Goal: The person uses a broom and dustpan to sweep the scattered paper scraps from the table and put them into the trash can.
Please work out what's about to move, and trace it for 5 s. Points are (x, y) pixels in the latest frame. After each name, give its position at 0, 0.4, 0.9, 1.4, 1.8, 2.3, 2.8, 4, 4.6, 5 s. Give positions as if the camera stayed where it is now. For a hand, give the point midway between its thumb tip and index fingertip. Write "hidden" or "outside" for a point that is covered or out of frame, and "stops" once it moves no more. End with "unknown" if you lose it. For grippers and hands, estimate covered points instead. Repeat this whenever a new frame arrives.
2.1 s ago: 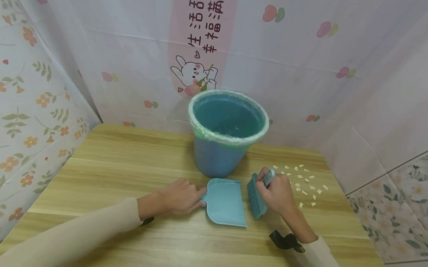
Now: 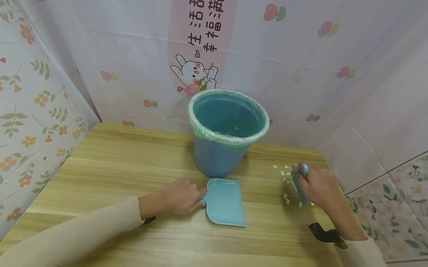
small teal hand broom: (300, 183) (300, 176) (288, 179) (273, 184) (278, 189) (288, 198) (274, 188) (262, 189) (262, 187) (262, 193)
bunch of pale yellow paper scraps: (289, 191) (291, 193) (287, 198) (275, 197) (270, 198) (270, 198) (266, 193) (262, 194) (263, 197) (263, 198)
right hand: (299, 173) (302, 178) (288, 180) (274, 186) (279, 184) (287, 190) (274, 178) (270, 194) (270, 191) (272, 199)

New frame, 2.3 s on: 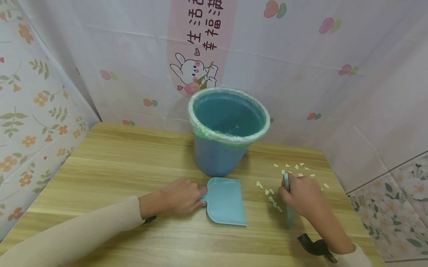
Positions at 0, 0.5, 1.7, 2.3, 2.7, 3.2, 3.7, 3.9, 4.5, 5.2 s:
small teal hand broom: (289, 197) (275, 187) (262, 188) (262, 186) (262, 192) (284, 186) (270, 191) (259, 188) (248, 196) (247, 184)
bunch of pale yellow paper scraps: (271, 197) (266, 192) (262, 193) (263, 196) (264, 198) (264, 198) (262, 198) (256, 197) (239, 201) (216, 202)
right hand: (288, 189) (274, 177) (270, 194) (271, 190) (272, 198) (284, 187) (269, 189) (261, 191) (249, 191) (256, 178)

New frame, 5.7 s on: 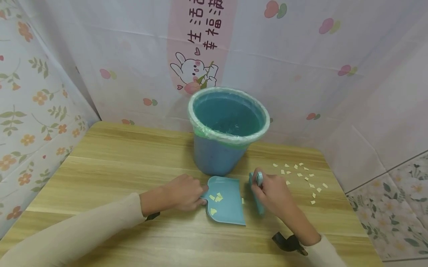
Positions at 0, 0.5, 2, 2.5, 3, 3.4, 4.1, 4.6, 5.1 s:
light blue dustpan: (225, 200) (225, 200) (240, 197) (260, 191) (276, 160) (257, 122) (221, 99) stops
small teal hand broom: (257, 192) (241, 190) (268, 192) (267, 195) (266, 199) (266, 192) stops
bunch of pale yellow paper scraps: (216, 201) (216, 201) (230, 198) (247, 190) (261, 161) (246, 124) (214, 102) (214, 118) hidden
left hand: (204, 199) (204, 200) (213, 193) (228, 183) (237, 154) (223, 123) (198, 101) (201, 92) (201, 90)
right hand: (257, 183) (248, 181) (275, 179) unknown

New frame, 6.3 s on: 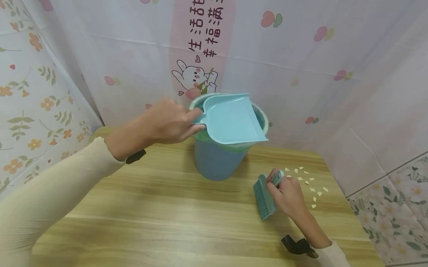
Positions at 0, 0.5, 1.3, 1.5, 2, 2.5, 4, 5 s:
light blue dustpan: (232, 119) (241, 154) (233, 203) (229, 206) (226, 206) (223, 203) stops
small teal hand broom: (265, 196) (265, 200) (266, 197) (265, 197) (265, 196) (264, 196) (294, 168) (277, 184)
bunch of pale yellow paper scraps: (302, 175) (302, 175) (302, 175) (302, 175) (302, 175) (302, 175) (287, 176) (266, 202)
left hand: (199, 124) (208, 157) (204, 202) (202, 205) (202, 203) stops
right hand: (272, 182) (270, 181) (272, 183) (272, 183) (271, 183) (272, 183) (297, 172) (284, 191)

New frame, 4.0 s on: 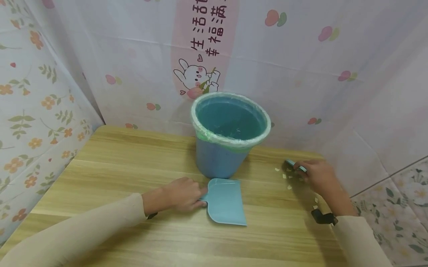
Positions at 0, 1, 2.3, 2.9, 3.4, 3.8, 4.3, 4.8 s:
small teal hand broom: (296, 168) (280, 184) (270, 188) (288, 203) (272, 199) (272, 185) (256, 191) (273, 188)
bunch of pale yellow paper scraps: (289, 177) (269, 203) (269, 202) (265, 204) (260, 203) (257, 201) (258, 202) (259, 204)
right hand: (299, 172) (286, 191) (278, 193) (287, 194) (270, 191) (274, 181) (265, 197) (278, 189)

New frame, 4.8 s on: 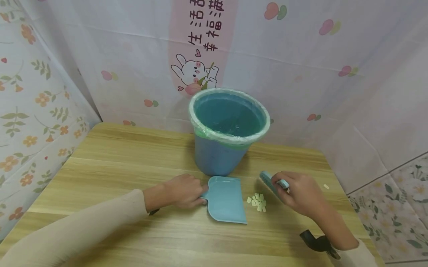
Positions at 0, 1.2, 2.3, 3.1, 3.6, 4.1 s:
light blue dustpan: (226, 200) (226, 201) (228, 200) (242, 191) (258, 186) (277, 160)
small teal hand broom: (272, 185) (243, 193) (265, 187) (268, 188) (279, 169) (265, 198)
bunch of pale yellow paper scraps: (257, 202) (237, 201) (216, 203) (227, 193) (239, 188) (254, 162)
left hand: (204, 199) (205, 199) (207, 197) (213, 185) (223, 177) (236, 153)
right hand: (277, 187) (244, 186) (272, 175) (272, 178) (277, 180) (270, 174)

